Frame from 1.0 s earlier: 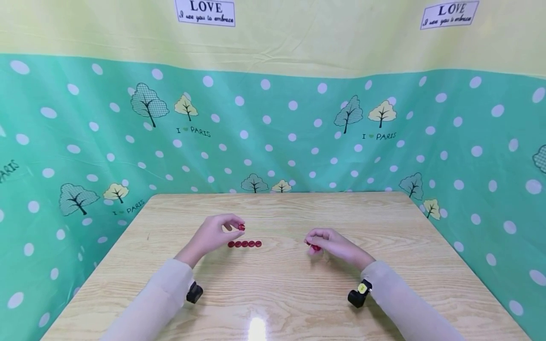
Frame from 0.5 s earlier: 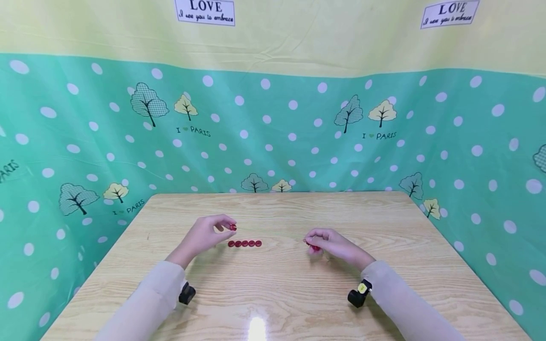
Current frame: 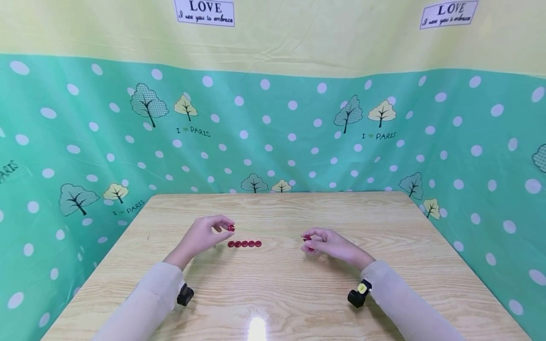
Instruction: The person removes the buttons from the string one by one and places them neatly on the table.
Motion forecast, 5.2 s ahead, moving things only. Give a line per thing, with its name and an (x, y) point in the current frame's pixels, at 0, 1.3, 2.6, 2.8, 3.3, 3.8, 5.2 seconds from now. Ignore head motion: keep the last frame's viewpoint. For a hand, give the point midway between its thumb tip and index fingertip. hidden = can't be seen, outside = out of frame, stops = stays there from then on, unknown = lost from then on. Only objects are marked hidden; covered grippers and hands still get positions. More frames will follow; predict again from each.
red button: (230, 228) (220, 234) (223, 244) stops
thin yellow-green string: (277, 236) (277, 249) (277, 249) (277, 249) (276, 249) (277, 249) (288, 247)
left hand: (229, 231) (217, 237) (221, 246) (221, 245) (229, 234) (249, 233) (296, 242)

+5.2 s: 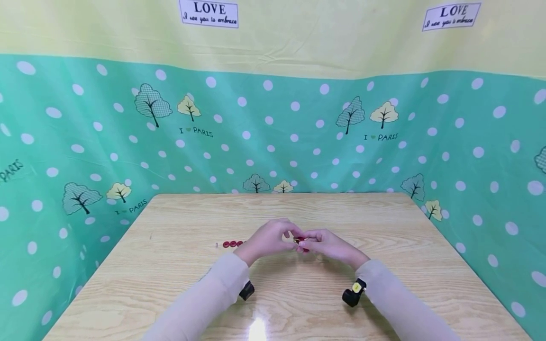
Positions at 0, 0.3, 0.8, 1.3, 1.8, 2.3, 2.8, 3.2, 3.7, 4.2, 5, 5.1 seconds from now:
red button: (299, 240) (299, 240) (297, 238) (291, 233) (285, 232) (281, 230) (272, 228) (268, 228) (257, 227) (248, 226) (234, 224) (232, 224)
thin yellow-green string: (290, 247) (290, 247) (290, 247) (290, 243) (290, 239) (289, 238) (287, 238) (286, 237) (283, 238) (281, 237) stops
left hand: (299, 242) (298, 243) (295, 240) (290, 237) (284, 235) (279, 234) (270, 232) (265, 232) (255, 231) (246, 229) (231, 227) (230, 227)

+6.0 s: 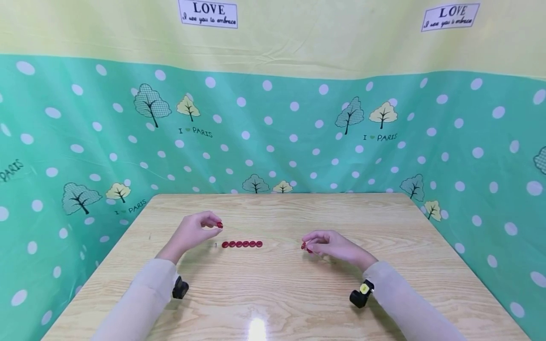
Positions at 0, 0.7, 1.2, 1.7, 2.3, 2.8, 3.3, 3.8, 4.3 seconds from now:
red button: (219, 224) (219, 234) (218, 242) stops
thin yellow-green string: (275, 242) (273, 251) (273, 251) (273, 251) (273, 251) (272, 251) (281, 252) (288, 250) (290, 253)
left hand: (216, 228) (215, 238) (215, 245) (214, 248) (215, 246) (236, 243) (269, 247) (289, 247) (298, 251)

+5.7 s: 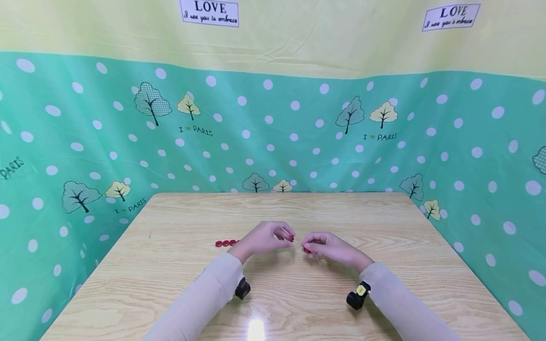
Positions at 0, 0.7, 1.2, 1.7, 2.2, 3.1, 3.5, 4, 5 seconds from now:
red button: (291, 238) (285, 234) (279, 232) (276, 231) (269, 230) (259, 230) (250, 228) (241, 229) (225, 231)
red button: hidden (294, 250) (293, 248) (297, 251) (303, 250) (300, 247) (302, 244) stops
red button: hidden (296, 251) (295, 249) (298, 252) (304, 250) (302, 248) (304, 244) stops
thin yellow-green string: (296, 245) (291, 245) (288, 242) (288, 244) (288, 242) (283, 241) (281, 238) (278, 238) (275, 239)
left hand: (290, 243) (284, 239) (277, 237) (274, 236) (267, 236) (257, 235) (248, 233) (238, 233) (222, 236)

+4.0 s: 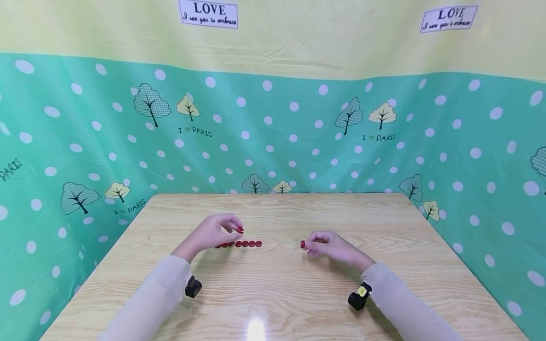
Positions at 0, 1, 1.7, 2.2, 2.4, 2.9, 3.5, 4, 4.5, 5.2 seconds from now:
red button: (240, 230) (225, 232) (216, 234) (214, 235) (212, 235) (212, 240) (211, 244) stops
thin yellow-green string: (277, 239) (274, 240) (272, 240) (272, 241) (273, 252) (271, 252) (271, 252) (270, 252) (276, 252) (287, 253)
left hand: (237, 234) (222, 236) (213, 237) (211, 239) (210, 239) (208, 244) (208, 247) (221, 237) (264, 245) (296, 248)

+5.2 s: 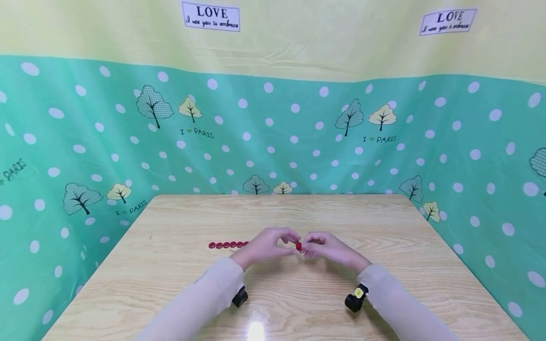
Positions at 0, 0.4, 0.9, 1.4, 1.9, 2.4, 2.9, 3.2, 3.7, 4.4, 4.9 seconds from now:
red button: (298, 245) (298, 245) (297, 243) (293, 240) (290, 238) (283, 237) (273, 235) (269, 233) (259, 234) (250, 234) (239, 232)
thin yellow-green string: (288, 253) (291, 253) (303, 254) (309, 260) (309, 261) (311, 261) (312, 260) (314, 260) stops
left hand: (297, 248) (300, 249) (298, 248) (294, 245) (291, 243) (283, 242) (273, 239) (268, 239) (258, 239) (248, 240) (238, 237)

